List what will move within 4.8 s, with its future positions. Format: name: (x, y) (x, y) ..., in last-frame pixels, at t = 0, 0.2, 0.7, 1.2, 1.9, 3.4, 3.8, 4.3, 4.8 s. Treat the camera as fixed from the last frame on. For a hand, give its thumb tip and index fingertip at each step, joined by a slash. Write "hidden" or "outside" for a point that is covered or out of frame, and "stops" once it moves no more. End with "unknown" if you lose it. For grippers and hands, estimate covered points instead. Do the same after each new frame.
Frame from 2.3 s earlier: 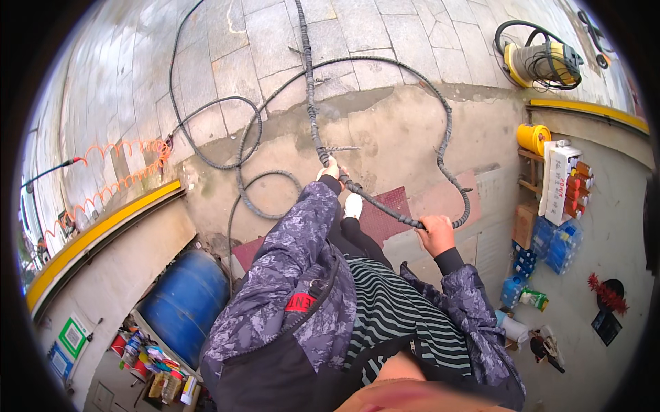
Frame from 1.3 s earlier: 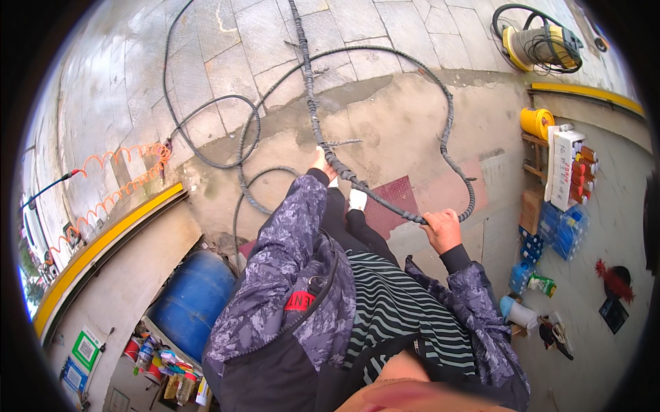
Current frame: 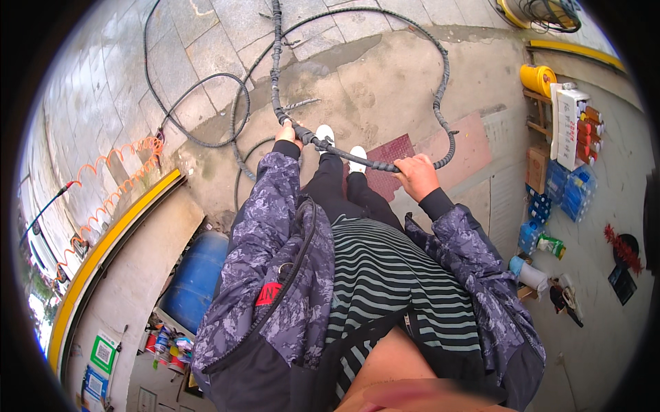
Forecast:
long black hose wrapped in gray strips: (282, 115) (292, 122) (280, 125) (273, 140) (263, 148) stops
left hand: (283, 118)/(292, 121) (298, 133)/(307, 140) (327, 155)/(334, 156) (316, 165)/(319, 165) (293, 173)/(294, 175) (281, 282)/(284, 273) (237, 332)/(234, 323) (201, 334)/(202, 336) (198, 339)/(200, 340)
right hand: (396, 174)/(398, 167) (392, 176)/(394, 170) (377, 181)/(378, 168) (402, 196)/(403, 185) (396, 237)/(398, 228) (301, 310)/(286, 306) (253, 285)/(247, 275) (252, 280)/(249, 272) (259, 281)/(259, 275)

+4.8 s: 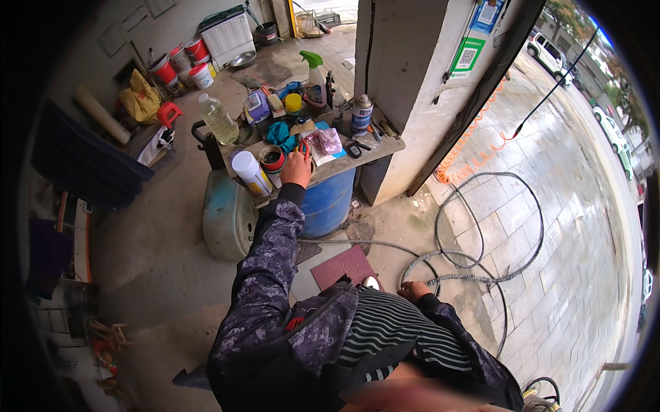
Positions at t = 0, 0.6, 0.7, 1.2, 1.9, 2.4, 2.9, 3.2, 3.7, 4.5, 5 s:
scissors with orange and yellow handles: (303, 148) (294, 157) (295, 163) (385, 227) (469, 359) (485, 328) (463, 306) (456, 308) (463, 293) (441, 289) (438, 285)
light gray twisted wrapping strip: (440, 292) (440, 292) (440, 292) (440, 292) (440, 292) (440, 292) (440, 292) (440, 292) (439, 279) (437, 259) (441, 262)
left hand: (310, 159)/(301, 160) (301, 165)/(295, 168) (300, 171)/(294, 175) (389, 239)/(379, 237) (450, 355)/(448, 348) (464, 342)/(463, 335) (458, 327)/(457, 324) (443, 296)/(444, 293) (436, 283)/(440, 281) (437, 269)/(435, 269) (440, 270)/(438, 271)
right hand: (401, 294)/(399, 291) (386, 303)/(392, 299) (386, 307)/(391, 304) (395, 309)/(401, 299) (447, 350)/(441, 344) (468, 325)/(469, 324) (449, 310)/(446, 304) (450, 309)/(446, 307) (454, 297)/(458, 290) (435, 290)/(431, 288) (432, 284)/(429, 281)

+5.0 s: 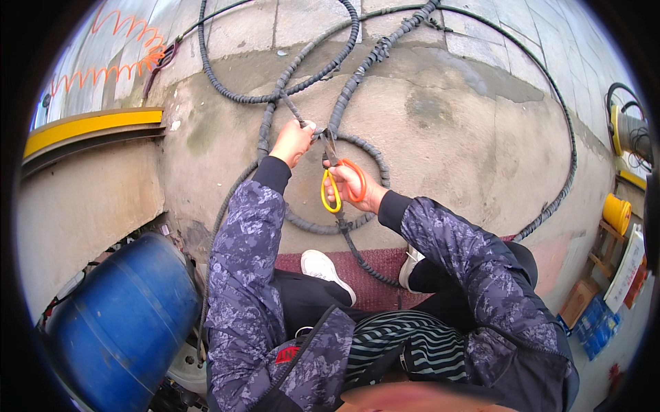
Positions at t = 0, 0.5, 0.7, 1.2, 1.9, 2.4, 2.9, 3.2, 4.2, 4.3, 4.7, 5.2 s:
long black hose wrapped in gray strips: (334, 124) (334, 124) (334, 124) (334, 124) (334, 124) (334, 124) (321, 119) (342, 126) (385, 105) (343, 114) stops
scissors with orange and yellow handles: (336, 168) (321, 165) (324, 166) (384, 96) (376, 78) (401, 120) (401, 116) (405, 106) (420, 113) (418, 114) (392, 148) (365, 144)
light gray twisted wrapping strip: (296, 113) (284, 118) (269, 118) (265, 128) (271, 128) (294, 108) (324, 112) (346, 132) (373, 90) (350, 82) (328, 91) (309, 94)
dark gray crumpled wrapping strip: hidden hidden hidden hidden hidden hidden hidden hidden hidden hidden (346, 100) (329, 110)
left hand: (315, 125)/(315, 130) (306, 128)/(306, 134) (295, 127)/(295, 131) (283, 128)/(289, 128) (303, 143)/(294, 138) (319, 123)/(319, 123) (328, 130)/(310, 130) (343, 152)/(330, 151) (371, 102)/(355, 103) (359, 91)/(346, 97) (340, 103)/(338, 115) (324, 106)/(326, 116)
right hand: (332, 169)/(325, 167) (314, 162)/(311, 169) (315, 166)/(311, 171) (373, 99)/(376, 100) (372, 80)/(374, 82) (400, 124)/(403, 122) (399, 124)/(402, 119) (401, 113)/(405, 109) (415, 121)/(422, 119) (412, 122)/(415, 122) (389, 146)/(382, 153) (361, 141)/(350, 148)

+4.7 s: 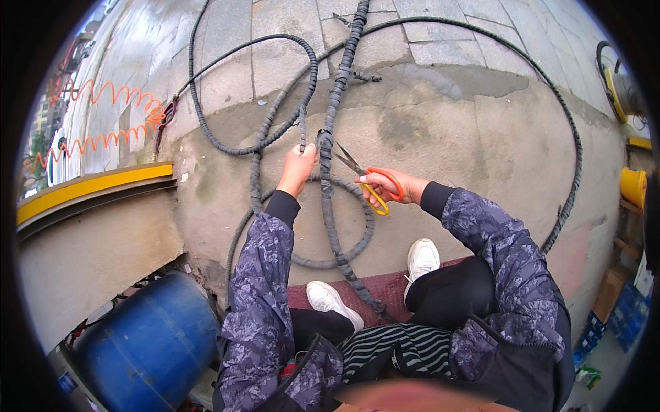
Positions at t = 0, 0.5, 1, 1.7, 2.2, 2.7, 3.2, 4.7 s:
scissors with orange and yellow handles: (368, 178) (340, 180) (320, 180) (298, 174) (301, 173) (306, 187) (303, 197) (334, 132)
light gray twisted wrapping strip: (302, 134) (282, 141) (258, 149) (257, 164) (256, 167) (254, 164) (236, 173) (197, 183)
dark gray crumpled wrapping strip: (319, 140) (300, 152) (275, 165) (272, 191) (271, 194) (266, 196) (252, 202) (214, 203)
left hand: (313, 144)/(314, 156) (295, 152)/(300, 160) (286, 154)/(294, 160) (273, 151)/(280, 157) (272, 151)/(277, 156) (269, 152)/(275, 158) (257, 156)/(262, 161) (233, 156)/(244, 166)
right hand: (363, 177)/(361, 185) (335, 178)/(328, 186) (311, 179)/(309, 185) (289, 171)/(284, 177) (290, 168)/(291, 177) (293, 185)/(298, 195) (296, 203)/(294, 195) (319, 135)/(328, 143)

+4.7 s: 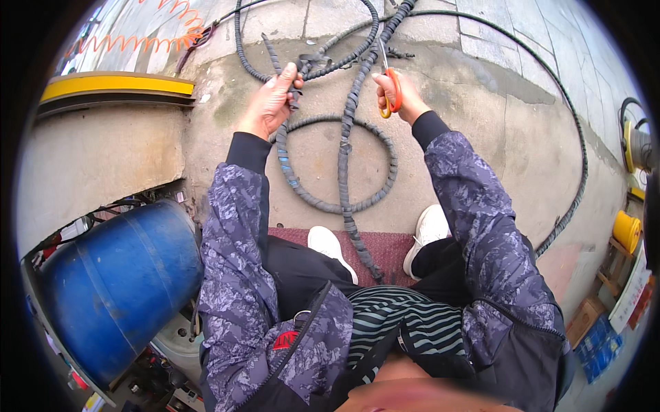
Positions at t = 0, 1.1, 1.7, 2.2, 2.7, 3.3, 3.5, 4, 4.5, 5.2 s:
long black hose wrapped in gray strips: (349, 115) (349, 115) (349, 115) (359, 98) (374, 81) stops
scissors with orange and yellow handles: (389, 78) (454, 73) (460, 77) (424, 94) (412, 100) (394, 107) (373, 112) (362, 105) (356, 96) (362, 104)
light gray twisted wrapping strip: (273, 57) (393, 104) (448, 104) stops
dark gray crumpled wrapping strip: (304, 68) (408, 124) (469, 141) stops
dark gray curled wrapping strip: (400, 55) (400, 55) (400, 55) (400, 55) (400, 55) (351, 49) (347, 46) (345, 32) stops
left hand: (293, 64)/(298, 79) (403, 129)/(397, 135) (367, 103)/(350, 85) (345, 137)/(332, 125) (376, 87)/(382, 74) (358, 56)/(351, 59) (356, 54)/(349, 59) (354, 39)/(348, 44) (358, 44)/(352, 49) (358, 37)/(355, 44)
right hand: (375, 76)/(380, 86) (442, 69)/(444, 75) (448, 76)/(450, 81) (413, 96)/(416, 99) (401, 102)/(405, 107) (387, 112)/(385, 115) (366, 113)/(362, 114) (356, 103)/(348, 104) (353, 93)/(344, 92) (354, 105)/(352, 111)

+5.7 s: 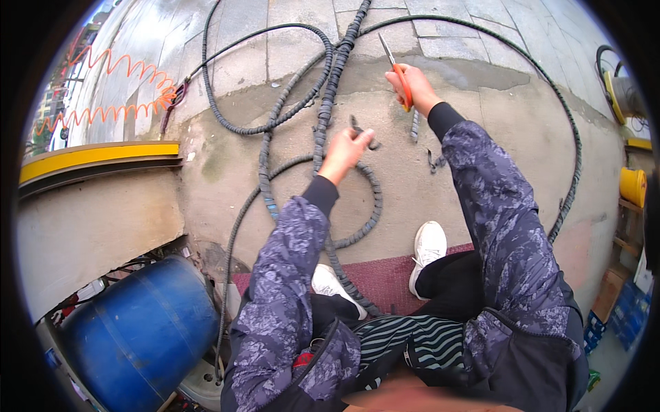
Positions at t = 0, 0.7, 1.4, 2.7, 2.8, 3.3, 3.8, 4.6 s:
long black hose wrapped in gray strips: (320, 144) (326, 135) (348, 142) (354, 128) stops
scissors with orange and yellow handles: (397, 72) (358, 84) (363, 84) (396, 85) (395, 84) (396, 85) (407, 88) (399, 82)
dark gray curled wrapping strip: (362, 132) hidden hidden (411, 155) stops
short dark gray wrapping strip: hidden hidden (352, 50) (352, 50) (352, 50) (352, 50) (362, 67) (415, 110)
left hand: (374, 132)/(364, 139) (328, 152)/(317, 147) (349, 168)/(336, 158) (346, 144)/(331, 136) (349, 125)/(335, 115) (356, 128)/(346, 108) (364, 84)/(361, 74) (368, 94)/(366, 92)
right hand: (386, 74)/(390, 78) (346, 85)/(348, 89) (353, 85)/(353, 91) (391, 89)/(395, 92) (391, 89)/(393, 90) (398, 86)/(396, 86) (409, 89)/(409, 88) (398, 90)/(397, 92)

